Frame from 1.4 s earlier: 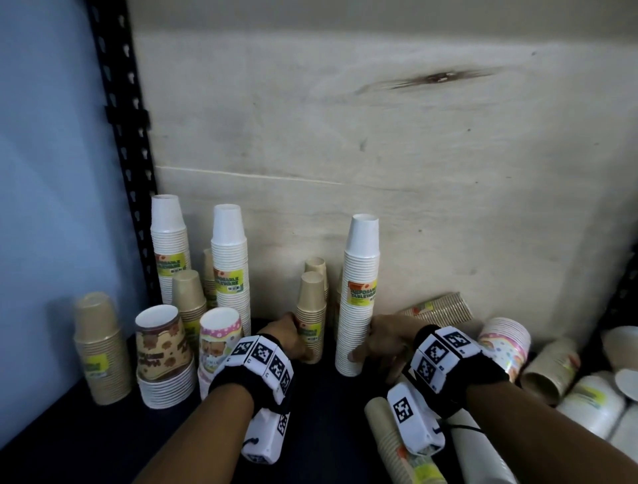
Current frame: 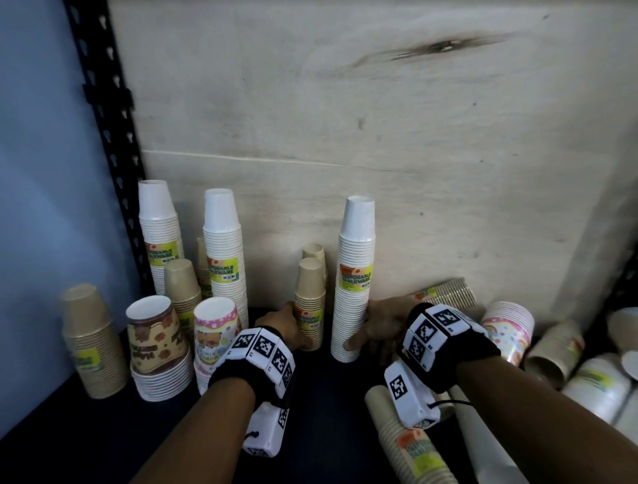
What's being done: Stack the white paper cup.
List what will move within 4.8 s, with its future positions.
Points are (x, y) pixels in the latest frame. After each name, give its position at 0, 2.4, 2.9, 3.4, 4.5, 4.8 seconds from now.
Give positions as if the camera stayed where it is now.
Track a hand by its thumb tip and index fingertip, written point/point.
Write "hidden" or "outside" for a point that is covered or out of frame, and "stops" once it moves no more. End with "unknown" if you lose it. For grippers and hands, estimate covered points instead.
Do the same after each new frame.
brown paper cup stack: (310, 304) (312, 271) stops
brown paper cup stack: (409, 442) (319, 348) (307, 341) stops
brown paper cup stack: hidden hidden (399, 353) (393, 350) (380, 352) (360, 348)
left hand: (320, 346)/(297, 308) (325, 307)/(304, 298) (318, 316)/(299, 283) (317, 351)/(302, 317) (311, 374)/(299, 340) (310, 373)/(295, 333)

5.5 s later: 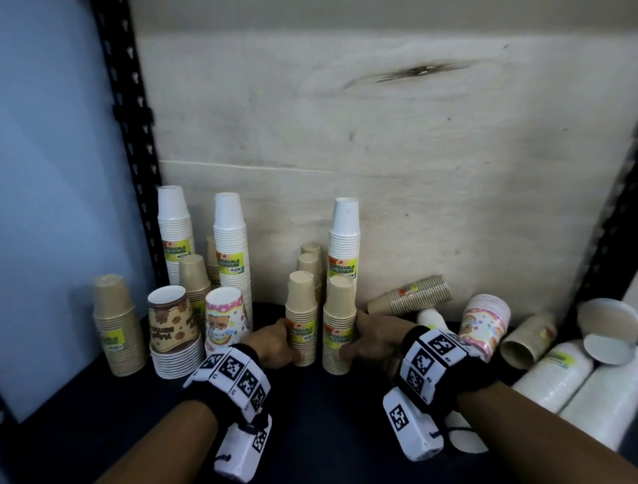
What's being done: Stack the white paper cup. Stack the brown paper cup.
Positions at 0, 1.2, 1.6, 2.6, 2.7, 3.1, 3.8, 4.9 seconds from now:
brown paper cup stack: (301, 319) (347, 286) stops
brown paper cup stack: (339, 325) (365, 349) stops
long brown paper cup stack: (411, 296) (411, 296) (431, 289) (446, 282) (448, 282) (445, 266) (429, 281) (440, 295)
pink patterned cup stack: (482, 325) (500, 334) (486, 332) (507, 300) (509, 298) (490, 307) (479, 308) (472, 306)
left hand: (305, 356)/(291, 325) (409, 317)/(388, 310) (391, 307)/(383, 296) unknown
right hand: (337, 351)/(344, 313) (479, 318)/(471, 302) (495, 353)/(450, 322) (502, 311)/(494, 291) (499, 301)/(502, 287) (472, 304)/(490, 296) (464, 303)/(482, 296) (465, 290)/(479, 278)

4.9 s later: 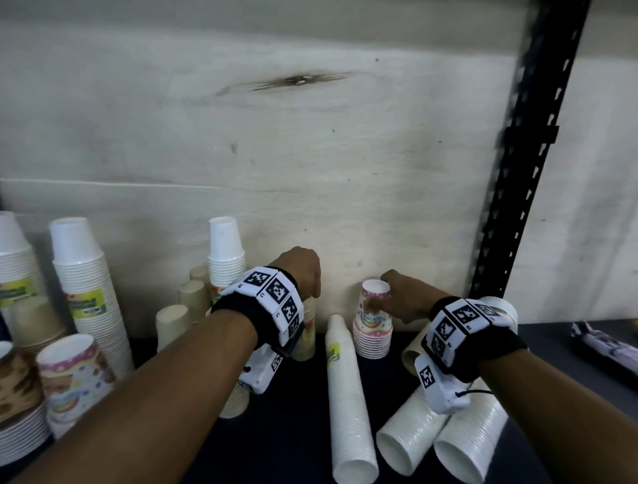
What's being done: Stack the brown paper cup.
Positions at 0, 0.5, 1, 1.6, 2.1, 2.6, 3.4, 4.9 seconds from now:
tall white cup stack: (348, 399) (348, 399) (348, 399) (348, 399) (348, 406) (344, 402) (324, 366) (298, 321)
tall white cup stack: (473, 431) (473, 431) (473, 431) (473, 431) (473, 431) (479, 414) (546, 455) (366, 318)
left hand: (305, 289)/(314, 290) (314, 286)/(312, 267) (306, 283)/(320, 266) (334, 283)/(324, 269) (360, 364)/(327, 331) (356, 370)/(322, 342) (343, 359)/(320, 341) (327, 354)/(294, 309)
right hand: (367, 303)/(382, 288) (366, 293)/(380, 280) (368, 291)/(376, 274) (391, 304)/(403, 292) (472, 366)/(495, 356) (469, 396)/(503, 379) (519, 401)/(559, 404) (365, 344)/(364, 305)

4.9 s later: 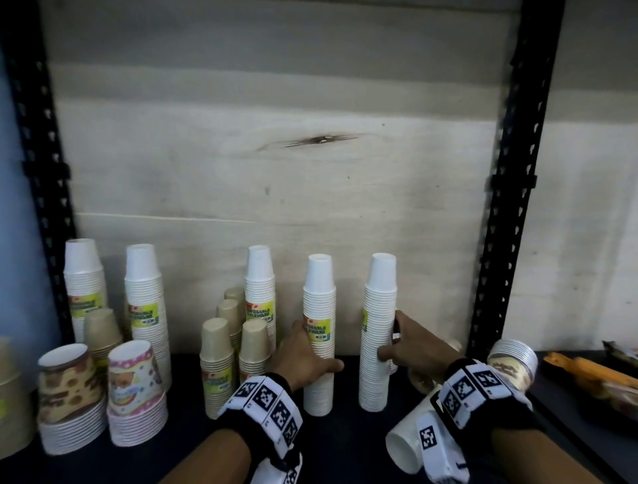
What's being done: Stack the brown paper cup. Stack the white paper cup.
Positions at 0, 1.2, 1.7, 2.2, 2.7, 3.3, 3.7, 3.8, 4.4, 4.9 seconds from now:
tall white cup stack: (319, 334) (313, 329) (312, 325) (313, 324) (313, 324) (321, 321) stops
tall white cup stack: (378, 332) (367, 329) (350, 325) (349, 324) (354, 324) stops
tall white cup stack: (419, 431) (419, 431) (419, 431) (419, 431) (419, 431) (419, 431) (453, 413) (453, 412) (449, 402) (384, 365)
brown patterned cup stack: (511, 366) (511, 366) (511, 366) (511, 366) (511, 366) (511, 366) (512, 385) (511, 380) (522, 370) (476, 360)
left hand: (344, 365)/(314, 326) (319, 377)/(303, 340) (321, 368)/(304, 335) (320, 368)/(305, 333) (316, 373)/(303, 347) (380, 390)/(356, 385) (451, 412)/(411, 396) (458, 421)/(415, 394) (434, 420)/(407, 385) (378, 412)/(351, 360)
right hand: (377, 357)/(376, 324) (360, 351)/(360, 328) (346, 348)/(347, 320) (347, 346)/(346, 320) (352, 346)/(350, 320) (434, 350)/(437, 341) (490, 360)/(506, 349) (492, 363)/(521, 358) (513, 360)/(506, 352) (458, 355)/(490, 358)

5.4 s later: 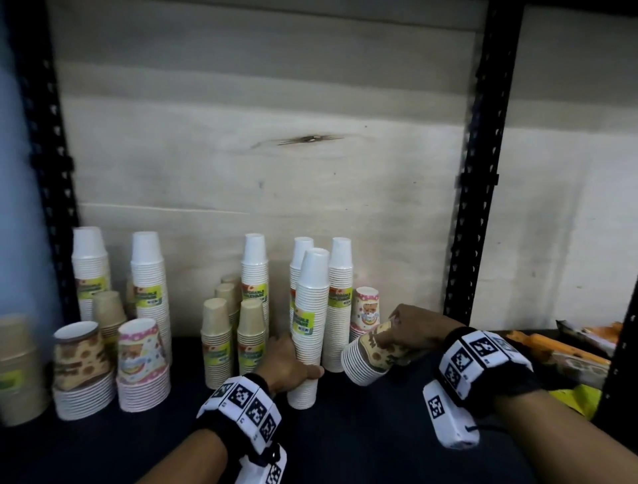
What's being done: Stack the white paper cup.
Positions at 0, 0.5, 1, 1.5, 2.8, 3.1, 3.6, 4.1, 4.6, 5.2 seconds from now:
brown patterned cup stack: (373, 355) (358, 364) (358, 364) (351, 363) (344, 362) stops
short brown paper cup stack: (414, 333) (414, 333) (414, 333) (414, 333) (407, 345) (407, 348) (404, 309) (403, 314) stops
left hand: (331, 372)/(306, 337) (328, 366)/(288, 337) (308, 394)/(291, 354) (315, 392)/(294, 351) (317, 391)/(294, 344) stops
right hand: (377, 341)/(392, 345) (351, 356)/(356, 329) (351, 381)/(377, 343) (340, 387)/(360, 357) (405, 330)/(421, 331) (408, 327)/(412, 330) (387, 323)/(417, 313) (383, 328)/(412, 318) (400, 345)/(404, 331) (395, 338)/(404, 327)

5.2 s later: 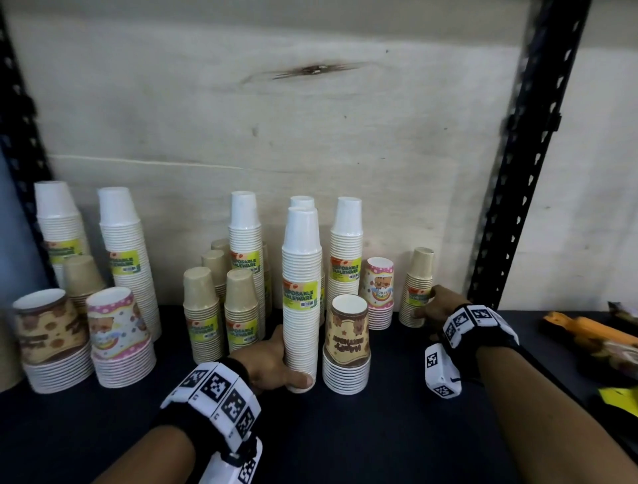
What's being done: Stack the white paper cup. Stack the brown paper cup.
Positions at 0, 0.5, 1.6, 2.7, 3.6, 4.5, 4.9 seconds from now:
brown paper cup stack: (203, 315) (203, 315) (203, 315) (203, 315) (203, 315) (253, 320) (388, 339)
brown paper cup stack: (241, 314) (241, 314) (241, 314) (241, 314) (241, 314) (303, 328) (443, 348)
tall white cup stack: (301, 299) (301, 301) (416, 288) (437, 284) stops
brown patterned cup stack: (347, 344) (347, 344) (481, 332) (479, 338) stops
left hand: (313, 376)/(291, 322) (310, 373)/(285, 324) (419, 341)/(401, 292) (407, 349)/(384, 327) (156, 283)/(150, 266) (259, 290)/(250, 269) (401, 309)/(383, 284)
right hand: (410, 316)/(422, 303) (404, 341)/(418, 336) (465, 328)/(474, 305) (481, 362)/(505, 376) (224, 297)/(242, 259) (299, 297)/(309, 279) (445, 318)/(448, 299)

